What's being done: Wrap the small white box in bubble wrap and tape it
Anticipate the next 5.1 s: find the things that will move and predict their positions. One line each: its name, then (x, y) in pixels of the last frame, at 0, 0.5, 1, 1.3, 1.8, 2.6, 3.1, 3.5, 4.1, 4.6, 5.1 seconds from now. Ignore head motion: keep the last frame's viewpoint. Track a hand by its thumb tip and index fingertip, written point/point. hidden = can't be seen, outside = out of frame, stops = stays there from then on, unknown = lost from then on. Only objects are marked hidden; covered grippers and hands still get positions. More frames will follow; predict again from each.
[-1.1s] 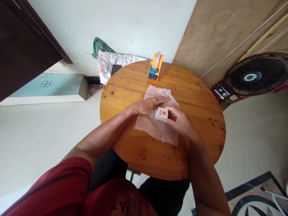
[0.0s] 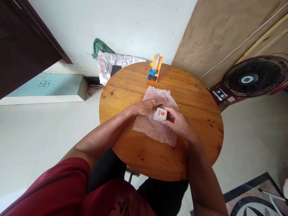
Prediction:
small white box with red logo: (160, 115) (160, 115) (161, 115) (162, 115) (163, 115) (164, 115) (164, 115) (164, 115) (165, 116) (168, 119) (168, 119)
sheet of bubble wrap: (156, 118) (156, 117) (156, 116) (156, 116) (158, 117) (159, 116) (159, 118) (159, 118) (160, 117) (162, 118) (164, 116)
left hand: (157, 108)/(170, 106) (157, 109)/(169, 106) (161, 113)/(168, 109) (160, 118)/(167, 115) (160, 118)/(168, 115) (161, 118)/(169, 117) (162, 118)/(170, 117) (162, 118)/(171, 117) (164, 119)/(172, 115) (148, 140)/(155, 128) (154, 129)/(156, 128)
right hand: (164, 121)/(161, 109) (166, 124)/(164, 107) (166, 120)/(164, 106) (171, 116)/(171, 103) (174, 113)/(173, 104) (173, 113)/(172, 105) (173, 114)/(172, 105) (173, 114)/(172, 105) (173, 113)/(172, 105) (172, 114)/(170, 107) (172, 115)/(168, 110)

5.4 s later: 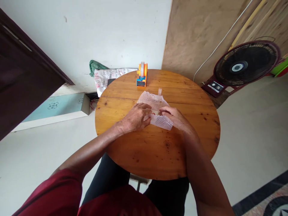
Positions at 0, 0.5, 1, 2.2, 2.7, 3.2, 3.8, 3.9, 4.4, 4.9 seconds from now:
small white box with red logo: (154, 113) (154, 113) (154, 113) (154, 113) (154, 113) (154, 113) (146, 119) (147, 120) (148, 120) (150, 121)
sheet of bubble wrap: (154, 111) (154, 110) (154, 115) (152, 115) (151, 115) (151, 115) (150, 115) stops
left hand: (149, 118)/(151, 116) (154, 114)/(152, 114) (153, 120)/(151, 119) (150, 117)/(149, 117) (150, 118)/(149, 117) (149, 117)/(148, 117) (149, 119)/(148, 118) (149, 118)/(148, 118) (144, 111)/(144, 108) (135, 118)/(134, 118)
right hand: (162, 113)/(157, 112) (162, 112)/(157, 114) (158, 115)/(156, 118) (157, 117)/(160, 121) (155, 117)/(156, 117) (154, 118)/(155, 119) (151, 120)/(150, 120) stops

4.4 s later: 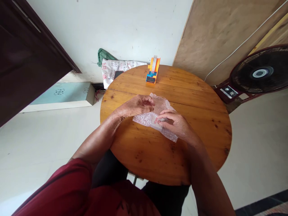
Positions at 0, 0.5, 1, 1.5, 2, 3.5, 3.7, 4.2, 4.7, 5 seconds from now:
sheet of bubble wrap: (157, 117) (157, 117) (157, 116) (160, 117) (161, 117) (163, 117) (163, 118) (165, 118) (168, 118) (167, 117)
left hand: (154, 110)/(153, 108) (142, 116)/(141, 116) (146, 119)/(139, 109) (156, 118)/(149, 117) (155, 119)/(153, 118) (156, 118)/(153, 117) (157, 118)/(155, 119) (155, 122)/(159, 124) (159, 124)/(162, 124) (158, 125)/(162, 124)
right hand: (160, 122)/(156, 120) (161, 122)/(157, 121) (161, 122)/(157, 121) (160, 122)/(157, 122) (160, 122)/(156, 122) (160, 122)/(156, 122) (160, 123)/(156, 122) (163, 123)/(161, 121) (170, 118)/(167, 117) (169, 111)/(166, 111)

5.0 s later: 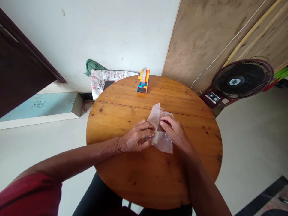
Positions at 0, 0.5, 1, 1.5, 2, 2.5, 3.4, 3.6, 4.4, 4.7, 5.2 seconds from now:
sheet of bubble wrap: (161, 128) (161, 131) (162, 130) (162, 131) (162, 131) (160, 133) (161, 131) (160, 131) (155, 127) stops
left hand: (151, 139)/(156, 137) (151, 138)/(155, 138) (151, 138)/(155, 138) (154, 142)/(156, 139) (155, 143)/(157, 140) (154, 144)/(157, 141) (154, 143)/(156, 141) (154, 143)/(157, 142) (154, 142)/(156, 141) (149, 142)/(154, 135) (156, 140)/(150, 138)
right hand: (161, 123)/(159, 122) (162, 119)/(164, 106) (159, 120)/(157, 122) (159, 121)/(156, 120) (166, 118)/(163, 115) (169, 144)/(169, 138) (165, 140)/(167, 142) (165, 138)/(167, 138) (159, 136)/(163, 123) (159, 139)/(159, 125) (160, 143)/(156, 124)

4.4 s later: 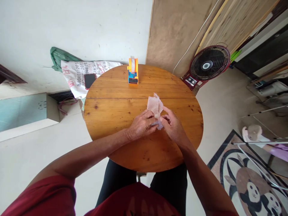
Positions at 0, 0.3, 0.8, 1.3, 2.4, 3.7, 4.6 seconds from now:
left hand: (157, 124)/(158, 123) (153, 125)/(157, 119) (159, 122)/(154, 122) (156, 120)/(152, 122) (155, 121)/(153, 121) (155, 121)/(154, 121) (155, 121)/(157, 117)
right hand: (161, 118)/(161, 107) (162, 121)/(159, 110) (162, 124)/(156, 109) (161, 120)/(155, 109) (159, 113)/(154, 113) (153, 103)/(156, 103) (156, 101)/(154, 97)

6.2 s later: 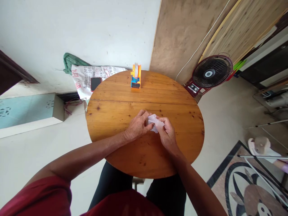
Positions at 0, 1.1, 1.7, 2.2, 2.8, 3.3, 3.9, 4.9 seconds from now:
sheet of bubble wrap: (155, 123) (154, 128) (151, 128) (152, 130) (155, 116) (151, 115) (151, 115) (154, 115)
left hand: (152, 124)/(153, 117) (148, 127)/(152, 123) (141, 131)/(149, 124) (148, 130)/(158, 123) (159, 109)/(158, 113) (151, 109)/(154, 110) (152, 108)/(153, 109) (161, 116)/(159, 109)
right hand: (157, 123)/(157, 123) (159, 132)/(153, 129) (157, 137)/(152, 130) (158, 138)/(153, 129) (160, 118)/(158, 107) (156, 120)/(157, 111) (155, 120)/(152, 108) (158, 115)/(157, 112)

